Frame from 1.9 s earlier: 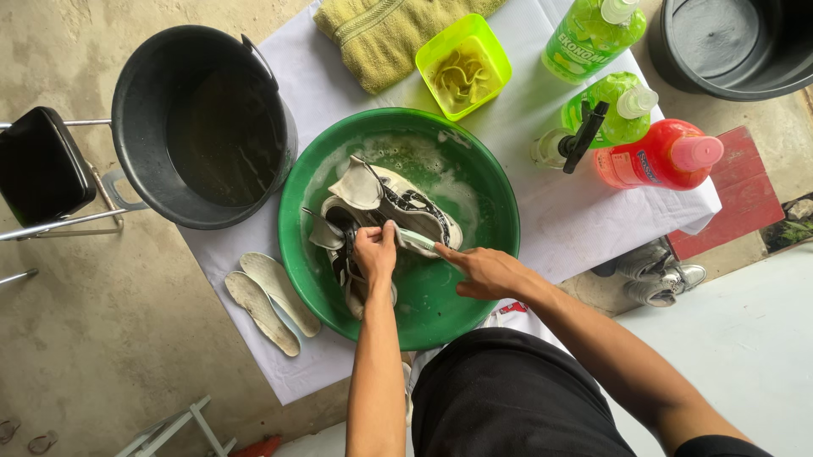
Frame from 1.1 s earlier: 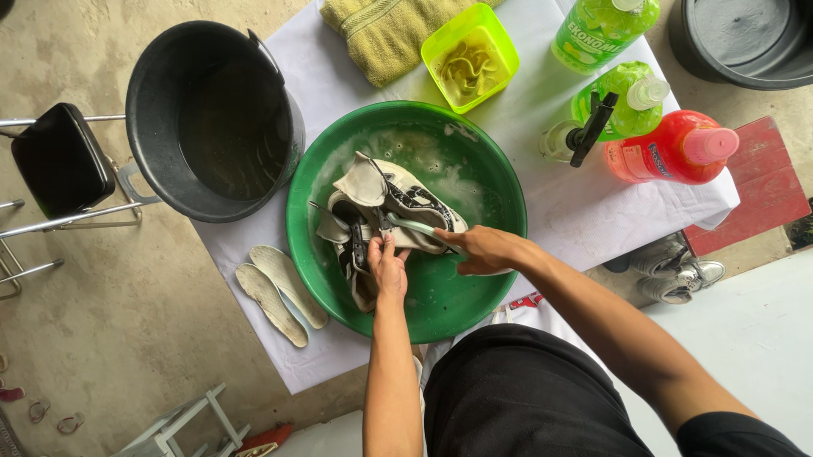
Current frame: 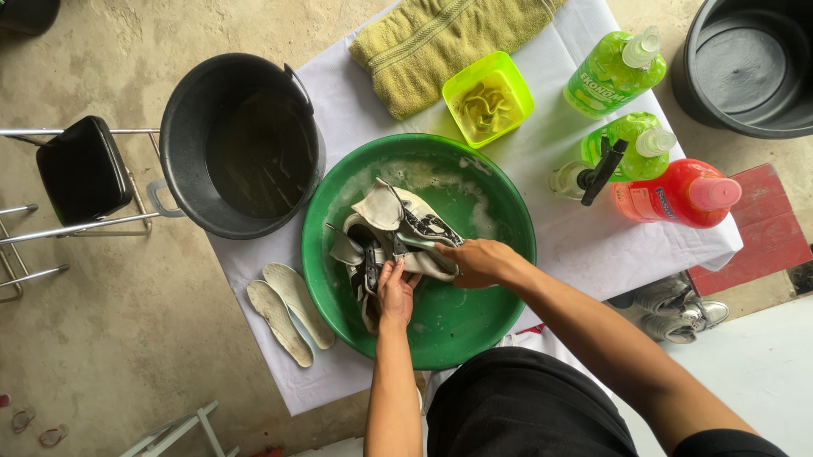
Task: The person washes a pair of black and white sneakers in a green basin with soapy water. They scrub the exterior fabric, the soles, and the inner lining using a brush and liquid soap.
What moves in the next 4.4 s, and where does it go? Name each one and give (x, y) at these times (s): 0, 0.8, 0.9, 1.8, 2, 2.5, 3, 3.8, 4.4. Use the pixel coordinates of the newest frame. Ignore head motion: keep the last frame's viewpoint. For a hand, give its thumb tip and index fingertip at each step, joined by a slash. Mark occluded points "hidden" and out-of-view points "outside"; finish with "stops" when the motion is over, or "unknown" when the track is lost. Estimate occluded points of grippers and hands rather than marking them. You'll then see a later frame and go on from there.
pale green double-ended scrub brush: (451, 255) (436, 257) (435, 257) (427, 257) (433, 263) (431, 259) (430, 244) (434, 243) (443, 259)
left hand: (400, 262)/(402, 260) (398, 259)/(402, 259) (398, 258)/(402, 259) (400, 254)/(404, 259) (400, 256)/(405, 258) (405, 253)/(409, 256) (405, 249)/(411, 253) stops
right hand: (462, 282)/(436, 242) (447, 280)/(423, 240) (444, 278)/(420, 238) (417, 277)/(417, 237) (429, 284)/(426, 244) (424, 280)/(417, 234) (424, 267)/(412, 223) (424, 261)/(412, 219) (445, 278)/(432, 240)

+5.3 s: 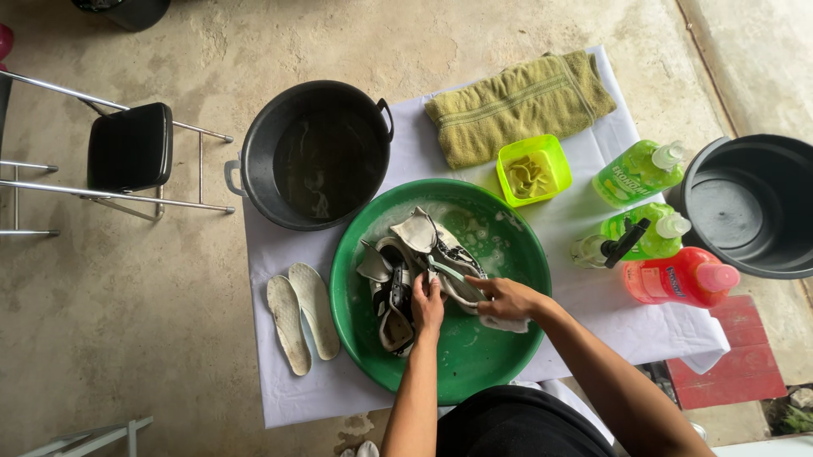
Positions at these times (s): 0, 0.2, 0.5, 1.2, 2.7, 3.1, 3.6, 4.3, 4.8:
black and white sneaker: (445, 260) (443, 263) (448, 263) (449, 267) (450, 272) (450, 275) (454, 275) (441, 264) (442, 268)
pale green double-ended scrub brush: (474, 286) (488, 296) (485, 295) (485, 308) (551, 199) (559, 191) (558, 190) (529, 243) (524, 287)
left hand: (434, 280)/(430, 272) (433, 282)/(425, 273) (435, 283)/(436, 278) (437, 287)/(436, 290) (451, 291)/(442, 294) (454, 293)/(443, 295) (462, 296)/(448, 301) (447, 282)/(442, 283) (459, 292)/(452, 304)
right hand: (483, 308)/(468, 272) (503, 324)/(478, 283) (486, 319)/(472, 279) (490, 333)/(478, 292) (539, 221)/(541, 185) (547, 214)/(544, 179) (554, 213)/(545, 180) (545, 280)/(520, 232) (555, 324)/(513, 279)

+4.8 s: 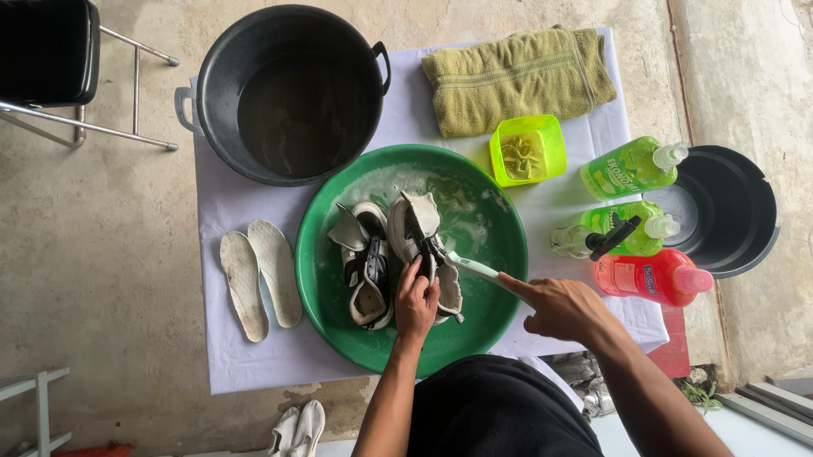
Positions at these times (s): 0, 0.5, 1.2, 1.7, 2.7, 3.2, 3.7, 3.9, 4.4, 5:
black and white sneaker: (420, 251) (435, 248) (436, 248) (432, 246) (430, 245) (431, 244) (438, 241) stops
pale green double-ended scrub brush: (508, 282) (500, 278) (485, 283) (468, 275) (476, 285) (476, 285) (476, 266) (484, 281) (480, 261) (480, 260)
left hand: (436, 278)/(427, 289) (446, 278)/(439, 283) (448, 280)/(441, 282) (445, 279)/(439, 267) (440, 275)/(436, 254) (443, 273)/(434, 251) (454, 273)/(439, 246) stops
right hand: (536, 322)/(498, 273) (514, 310)/(493, 264) (495, 309)/(478, 267) (477, 291)/(463, 254) (485, 302)/(469, 268) (490, 306)/(473, 273) (476, 273)/(462, 242) (493, 298)/(476, 267) (476, 267)/(473, 250) (480, 265)/(477, 252)

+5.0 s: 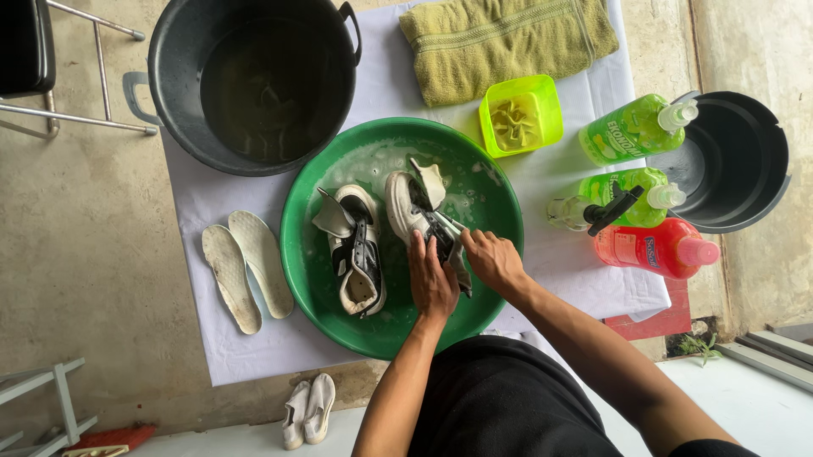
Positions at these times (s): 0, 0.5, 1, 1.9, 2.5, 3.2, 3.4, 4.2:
black and white sneaker: (426, 228) (427, 230) (428, 230) (430, 229) (434, 229) (412, 243) stops
pale green double-ended scrub brush: (473, 244) (488, 266) (489, 272) (493, 257) (495, 255) (493, 289) (495, 279) (541, 153)
left hand: (447, 260)/(431, 236) (446, 262)/(432, 237) (448, 263)/(434, 238) (451, 265)/(438, 239) (453, 265)/(444, 239) (427, 276)/(398, 250) (427, 275)/(396, 250) (418, 263)/(395, 230)
right hand: (473, 248)/(469, 235) (490, 274)/(487, 256) (498, 277)/(491, 258) (497, 260)/(490, 238) (502, 260)/(492, 237) (496, 300)/(499, 292) (500, 294)/(489, 271) (541, 162)/(532, 144)

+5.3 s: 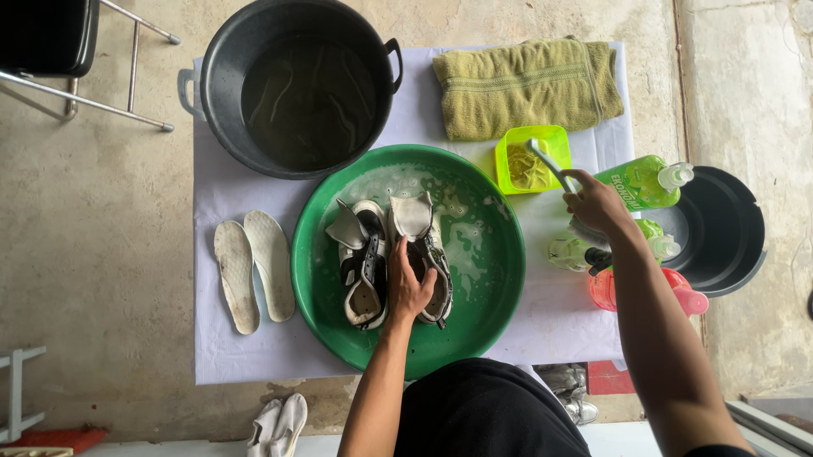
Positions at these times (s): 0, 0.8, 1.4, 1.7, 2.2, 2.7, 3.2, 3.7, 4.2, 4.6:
pale green double-ended scrub brush: (568, 187) (466, 221) (453, 240) (445, 245) (455, 235) (450, 237) (430, 233) (442, 236) (432, 232) (447, 231)
left hand: (432, 269)/(404, 236) (438, 267)/(423, 232) (436, 267)/(423, 232) (439, 262)/(424, 231) (438, 266)/(425, 233) (443, 255)/(424, 230) stops
right hand: (565, 198)/(561, 176) (464, 228)/(446, 211) (455, 250)/(441, 223) (448, 252)/(436, 225) (454, 245)/(441, 218) (455, 244)/(441, 216) (432, 244)/(416, 219) (443, 249)/(429, 222) (441, 246)/(426, 216) (451, 241)/(437, 214)

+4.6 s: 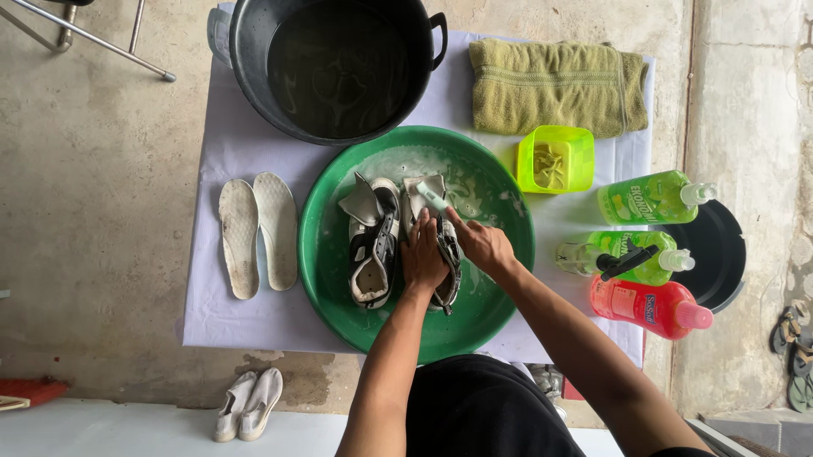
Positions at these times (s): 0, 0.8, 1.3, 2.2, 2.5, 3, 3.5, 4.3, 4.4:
pale green double-ended scrub brush: (457, 223) (468, 225) (467, 239) (478, 244) (480, 229) (471, 240) (491, 211) (481, 248) (484, 246)
left hand: (448, 244)/(431, 219) (443, 256)/(431, 218) (444, 248)/(431, 217) (444, 252)/(423, 217) (419, 249)/(410, 231) (440, 264)/(412, 236) (419, 255)/(412, 240) (409, 260)/(403, 250) (394, 261)/(388, 251)
right hand: (459, 234)/(450, 205) (470, 238)/(460, 209) (471, 242)/(462, 214) (479, 253)/(466, 227) (483, 236)/(467, 209) (479, 236)/(458, 221) (483, 217)/(481, 184) (480, 254)/(479, 239) (482, 253)/(480, 237)

